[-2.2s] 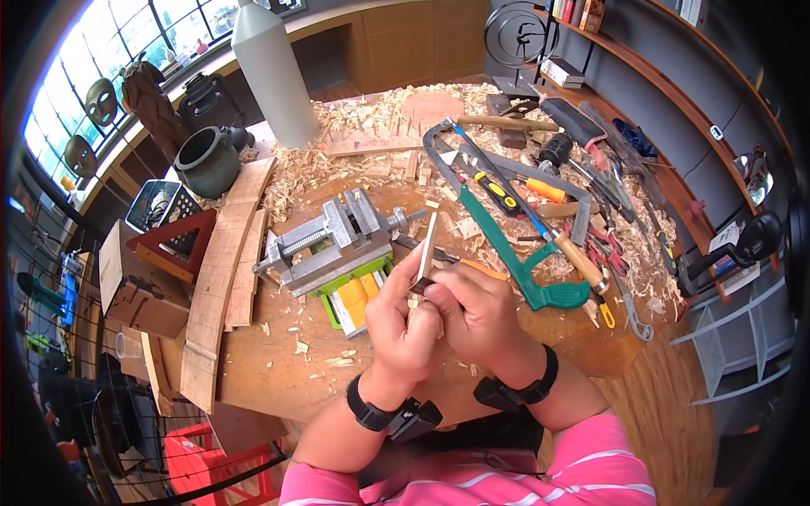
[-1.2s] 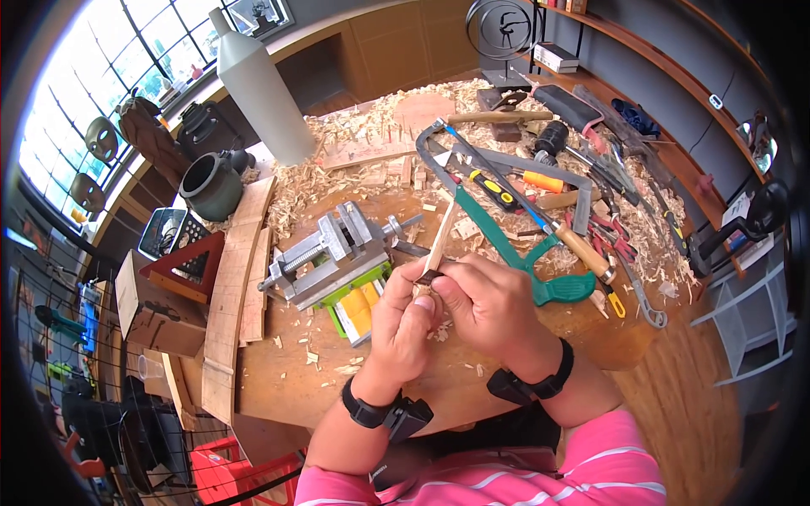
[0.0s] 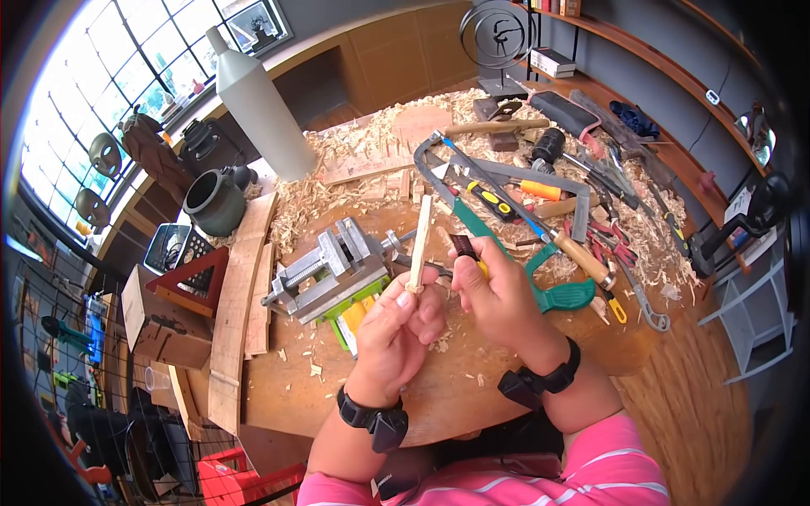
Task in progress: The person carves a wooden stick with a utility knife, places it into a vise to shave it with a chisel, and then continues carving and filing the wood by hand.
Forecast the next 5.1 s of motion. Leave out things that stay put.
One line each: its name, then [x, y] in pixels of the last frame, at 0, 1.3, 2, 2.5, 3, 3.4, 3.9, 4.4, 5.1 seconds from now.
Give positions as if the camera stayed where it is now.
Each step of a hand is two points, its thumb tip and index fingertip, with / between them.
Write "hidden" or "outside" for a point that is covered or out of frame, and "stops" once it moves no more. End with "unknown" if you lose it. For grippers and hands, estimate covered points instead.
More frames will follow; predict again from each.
carved wooden stick: [419, 253] [418, 256] [438, 260] [439, 263] [449, 259] [443, 275] [435, 268] [439, 270] [441, 273]
yellow and black utility knife: [478, 263] [447, 286] [447, 287] [446, 290] [456, 275] [477, 249] [445, 283] stops
left hand: [403, 293]/[430, 267] [408, 288]/[423, 260] [437, 299]/[443, 272] [424, 295]/[435, 301] [432, 289]/[441, 299] [437, 292]/[445, 290] [433, 297]/[436, 273] [431, 290]/[442, 280] [432, 290]/[432, 304]
right hand: [457, 261]/[457, 262] [434, 292]/[437, 267] [443, 299]/[451, 274] [444, 305]/[454, 276] [453, 290]/[465, 266] [474, 259]/[484, 237] [443, 295]/[452, 272] [446, 300]/[455, 277] [449, 301]/[459, 274]

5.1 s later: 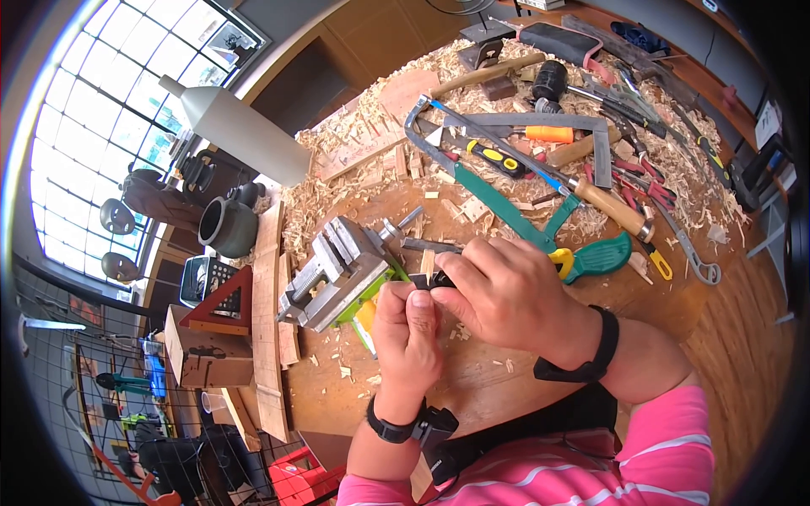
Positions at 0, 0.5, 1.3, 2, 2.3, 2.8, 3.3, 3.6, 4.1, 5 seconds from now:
carved wooden stick: [428, 266] [429, 261] [440, 292] [433, 286] [432, 260] [446, 275] [447, 279] [441, 275] [435, 271] [427, 264]
yellow and black utility knife: [438, 280] [442, 274] [532, 179] [464, 262] [446, 272] [510, 193] [491, 216] [494, 217] [491, 216] [477, 269]
left hand: [418, 289]/[425, 302] [426, 285]/[433, 269] [428, 292]/[442, 296] [428, 287]/[437, 261] [432, 289]/[451, 280] [444, 299]/[451, 260] [436, 300]/[458, 254] [437, 289]/[439, 245] [433, 284]/[433, 242] [431, 296]/[427, 249]
right hand: [443, 296]/[449, 263] [447, 288]/[454, 255] [494, 196]/[506, 178] [452, 264]/[460, 244] [446, 282]/[452, 256] [490, 187]/[499, 183] [463, 225]/[478, 203] [468, 220]/[481, 203] [467, 224]/[480, 202] [464, 243]/[448, 243]

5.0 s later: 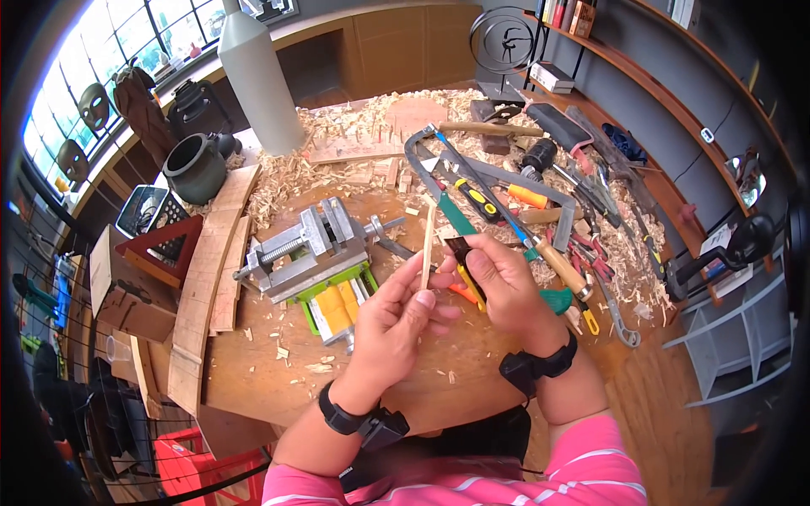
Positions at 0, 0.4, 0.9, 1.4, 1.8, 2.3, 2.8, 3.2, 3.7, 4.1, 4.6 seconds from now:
carved wooden stick: [427, 262] [441, 267] [445, 270] [437, 273] [443, 271] [436, 271] [432, 259] [441, 264] [439, 264] [439, 253] [443, 265]
yellow and black utility knife: [470, 277] [460, 280] [458, 287] [448, 279] [457, 279] [447, 280] [428, 279] [450, 256] [447, 259] [433, 267] [457, 248]
left hand: [428, 289]/[426, 251] [443, 306]/[439, 255] [443, 306]/[440, 263] [440, 304]/[433, 260] [444, 306]/[436, 262] [441, 305]/[431, 261] [427, 295]/[426, 260] [424, 289]/[442, 263] [429, 289]/[441, 262] [417, 281]/[436, 262] [433, 291]/[442, 261]
right hand: [467, 253]/[448, 250] [453, 252]/[442, 261] [453, 254]/[449, 274] [439, 269]/[441, 278] [451, 258]/[449, 276] [442, 266]/[442, 269] [428, 284]/[430, 282] [449, 258]/[451, 268] [445, 267]/[453, 272] [444, 269]/[446, 280] [462, 249]/[463, 265]

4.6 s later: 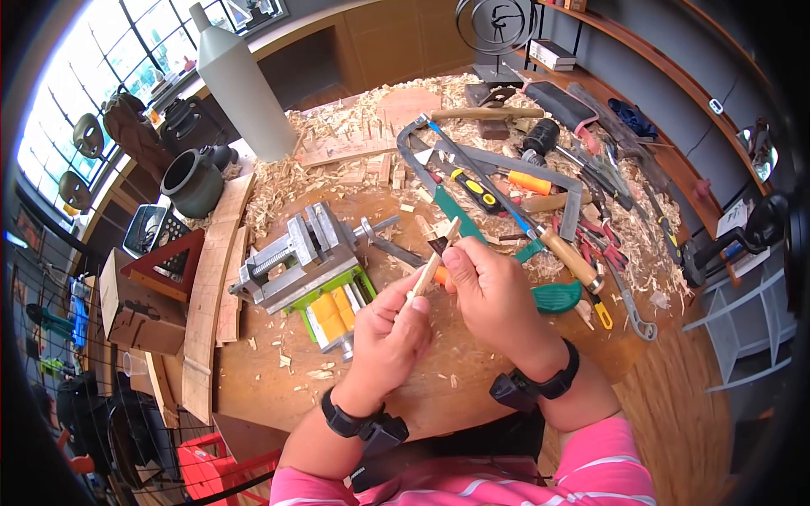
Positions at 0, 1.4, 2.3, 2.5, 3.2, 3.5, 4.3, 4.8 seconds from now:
carved wooden stick: [430, 268] [423, 257] [427, 261] [415, 258] [456, 274] [449, 262] [420, 255] [432, 259]
yellow and black utility knife: [443, 250] [417, 273] [413, 283] [463, 292] [484, 277] [475, 272] [423, 285] [423, 293]
left hand: [420, 298]/[430, 264] [418, 306]/[412, 264] [411, 300]/[419, 269] [391, 288]/[419, 266] [435, 318]/[458, 281] [434, 305]/[427, 255] [402, 290]/[409, 262] [404, 291]/[413, 270]
right hand: [447, 252]/[452, 268] [415, 280]/[422, 286] [412, 290]/[413, 282] [444, 264]/[436, 260] [472, 245]/[455, 235] [444, 270]/[441, 235] [424, 293]/[419, 274] [431, 296]/[422, 277]

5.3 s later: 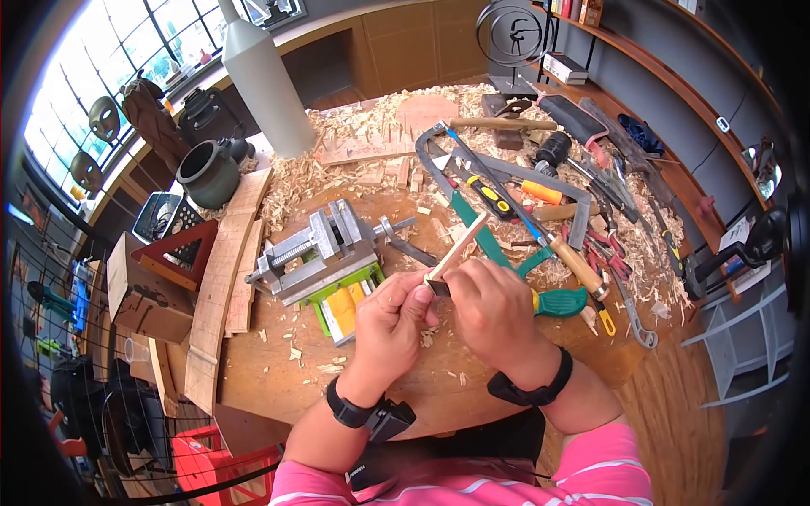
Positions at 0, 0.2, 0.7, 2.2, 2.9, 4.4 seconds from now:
carved wooden stick: [451, 254] [452, 253] [460, 258] [438, 246] [454, 252] [424, 262]
yellow and black utility knife: [442, 288] [444, 289] [443, 292] [442, 281] [529, 224] [502, 260]
left hand: [426, 288]/[435, 272] [429, 288]/[438, 271] [430, 293]/[439, 276] [428, 285]/[441, 281] [438, 289]/[449, 281] [371, 263]/[378, 249]
right hand: [454, 293]/[449, 276] [455, 293]/[451, 277] [452, 295]/[457, 288] [448, 286]/[449, 274] [520, 220]/[519, 208] [475, 250]/[472, 261]

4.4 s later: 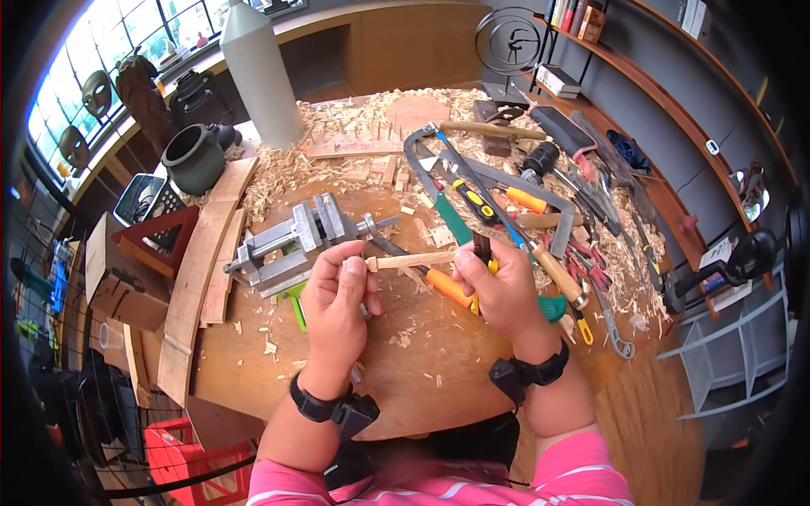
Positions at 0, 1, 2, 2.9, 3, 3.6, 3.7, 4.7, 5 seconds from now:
carved wooden stick: [408, 261] [413, 261] [412, 258] [431, 263] [435, 263] [444, 271] [444, 281] [411, 336] [405, 333]
yellow and black utility knife: [486, 263] [492, 258] [474, 252] [457, 286] [456, 286] [490, 268] [474, 286] [420, 329] [418, 328]
left hand: [354, 258]/[362, 245] [360, 262]/[377, 259] [422, 298]/[417, 269] [411, 293]/[410, 265] [411, 294]/[412, 263] [419, 302]/[416, 281] [416, 303]/[412, 279] [385, 332]/[385, 307] [382, 333]/[380, 305]
right hand: [460, 252]/[455, 263] [466, 247]/[460, 255] [454, 247]/[454, 242] [452, 269]/[445, 275] [451, 270]/[445, 276] [504, 229]/[485, 234] [474, 258]/[458, 258] [399, 340]/[393, 325] [398, 339]/[391, 323]

